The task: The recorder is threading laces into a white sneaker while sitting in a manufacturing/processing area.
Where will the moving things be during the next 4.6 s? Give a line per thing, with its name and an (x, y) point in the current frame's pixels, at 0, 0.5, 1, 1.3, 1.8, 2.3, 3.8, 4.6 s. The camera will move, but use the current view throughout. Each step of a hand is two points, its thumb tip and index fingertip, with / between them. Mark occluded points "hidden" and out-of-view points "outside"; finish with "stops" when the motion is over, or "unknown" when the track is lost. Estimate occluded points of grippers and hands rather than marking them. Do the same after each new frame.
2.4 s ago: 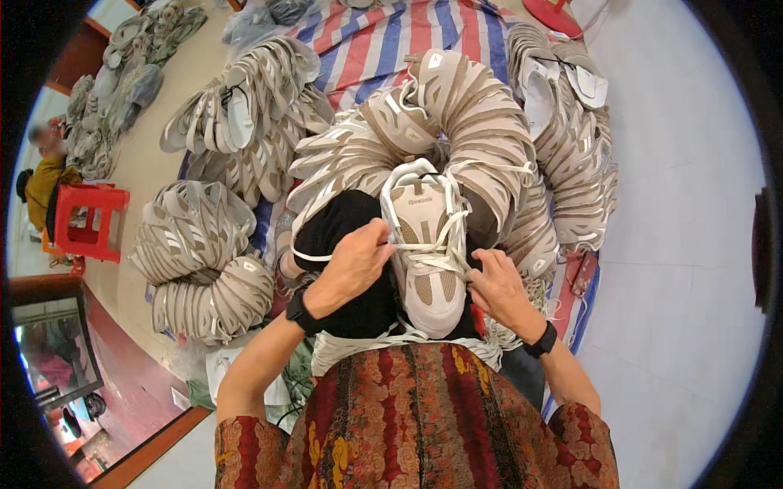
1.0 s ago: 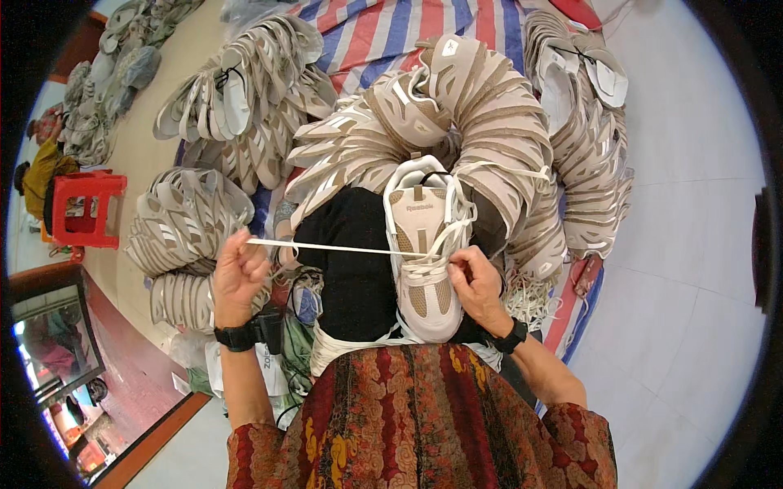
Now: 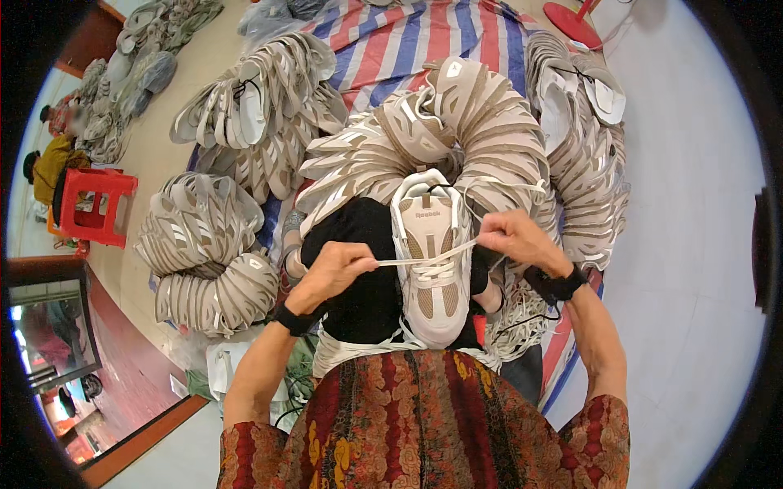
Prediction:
white shoelace: (432, 263) (433, 269) (423, 283) (437, 275) (441, 265) (438, 268) (418, 263) (408, 269)
left hand: (378, 264)/(370, 264) (179, 355)/(183, 358) (135, 394)/(132, 390) (163, 317)/(159, 302) (446, 235)/(450, 241) (419, 231)/(423, 224) (406, 256)/(402, 257) (407, 263)/(409, 244)
right hand: (479, 243)/(484, 244) (712, 239)/(713, 242) (731, 307)/(736, 300) (613, 283)/(608, 268) (468, 253)/(466, 253) (466, 249)/(471, 245) (427, 264)/(417, 254) (421, 258)/(416, 252)

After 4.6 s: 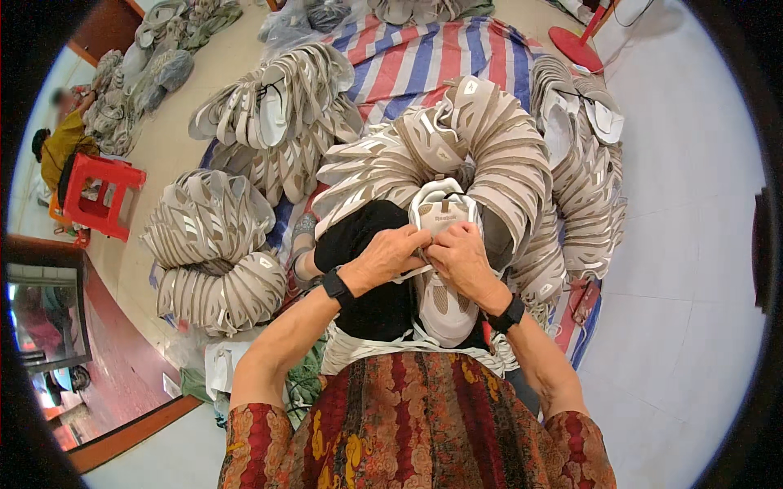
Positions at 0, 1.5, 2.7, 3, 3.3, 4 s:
white shoelace: (423, 268) (442, 262) (461, 267) (464, 269) (457, 263) (448, 260)
left hand: (422, 263)/(425, 245) (418, 259)/(425, 250) (459, 241)/(462, 235) (467, 254)/(469, 247) (436, 237)/(438, 235) (352, 239)/(352, 222)
right hand: (435, 258)/(431, 253) (456, 248)/(454, 239) (482, 257)/(474, 234) (480, 259)/(481, 235) (476, 255)/(482, 236) (489, 274)/(485, 248)

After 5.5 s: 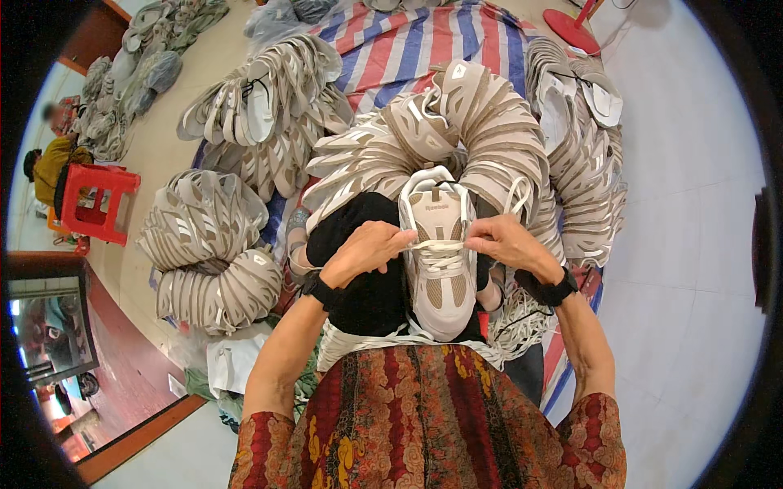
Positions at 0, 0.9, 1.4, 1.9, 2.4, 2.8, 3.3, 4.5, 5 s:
white shoelace: (438, 252) (444, 254) (445, 256) (442, 256) (446, 260) (444, 261) (428, 261) (419, 259) (443, 254)
left hand: (413, 241)/(396, 256) (179, 327)/(182, 326) (183, 308)/(186, 303) (359, 219)/(360, 206) (458, 226)/(458, 229) (459, 222)/(461, 228) (400, 243)/(402, 249) (401, 252)/(411, 230) (430, 231)/(438, 212)
right hand: (471, 240)/(474, 240) (693, 229)/(695, 232) (691, 297)/(691, 286) (481, 244)/(478, 243) (475, 241)/(472, 244) (471, 239)/(472, 242) (432, 240)/(431, 231) (423, 250)/(422, 242) (490, 211)/(489, 214)

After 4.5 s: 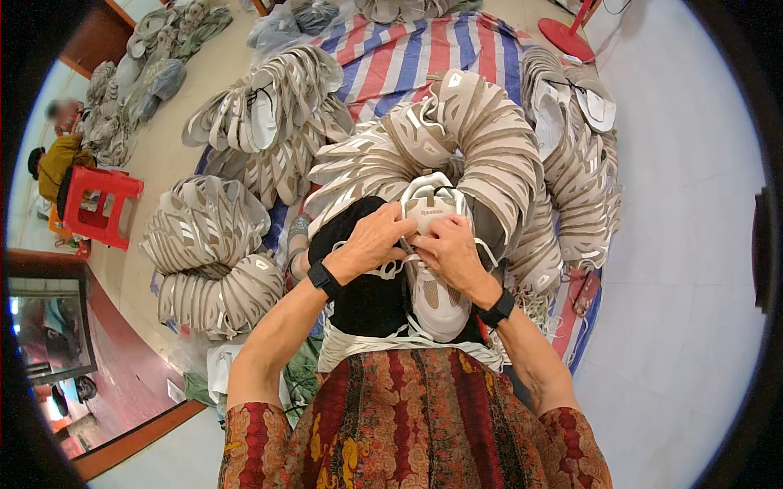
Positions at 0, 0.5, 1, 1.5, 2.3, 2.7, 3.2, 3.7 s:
white shoelace: (418, 260) (441, 254) (448, 257) (443, 257) (440, 258) stops
left hand: (400, 255)/(410, 232) (428, 232)/(436, 213) (456, 236)/(460, 227) (419, 231)/(414, 226) (421, 221)/(416, 195) (427, 236)/(418, 195) (425, 235)/(417, 195) (402, 217)/(410, 206)
right hand: (422, 251)/(421, 243) (486, 211)/(485, 214) (472, 244)/(466, 220) (456, 251)/(454, 231) (459, 245)/(458, 241) (457, 235)/(457, 233) (443, 235)/(442, 232) (451, 235)/(453, 232)

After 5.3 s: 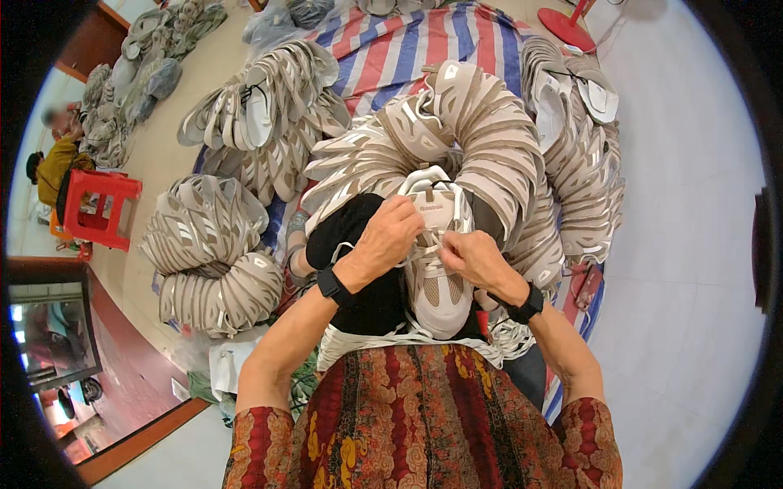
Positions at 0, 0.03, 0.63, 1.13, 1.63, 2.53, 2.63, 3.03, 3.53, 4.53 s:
left hand: (417, 232)/(418, 227) (416, 233)/(417, 228) (424, 233)/(424, 225) (419, 234)/(421, 229) (411, 235)/(410, 231) (416, 220)/(417, 218) (405, 218)/(408, 214) (354, 223)/(354, 216) (408, 251)/(397, 247) (387, 220)/(385, 205)
right hand: (441, 248)/(452, 249) (441, 249)/(452, 250) (451, 234)/(453, 227) (451, 228)/(454, 228) (451, 225)/(450, 214) (478, 202)/(476, 187) (452, 219)/(449, 206) (452, 223)/(451, 217) (498, 195)/(498, 182) (491, 265)/(490, 245)

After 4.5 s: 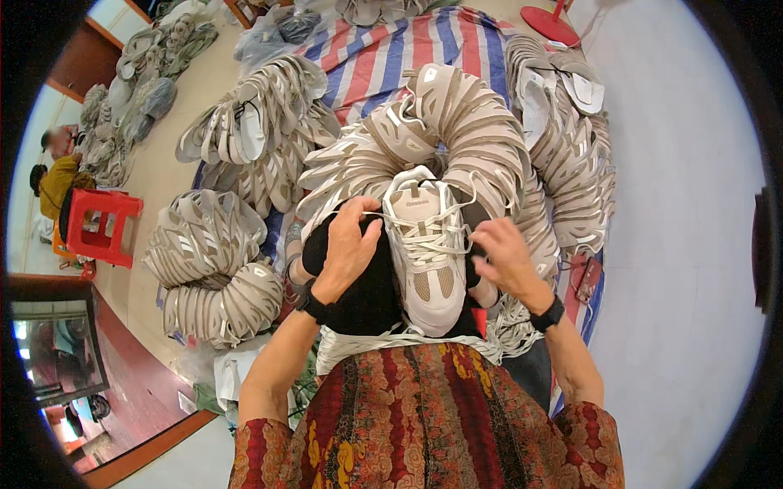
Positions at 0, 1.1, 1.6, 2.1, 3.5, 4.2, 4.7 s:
left hand: (375, 221)/(373, 207) (304, 222)/(295, 234) (300, 230)/(294, 218) (369, 234)/(363, 245) (372, 189)/(377, 184) (433, 209)/(440, 214) (377, 203)/(382, 196)
right hand: (482, 259)/(478, 239) (482, 232)/(476, 219) (441, 226)/(440, 212) (482, 216)/(488, 215) (461, 219)/(458, 218) (453, 225)/(451, 228) (454, 210)/(457, 206)

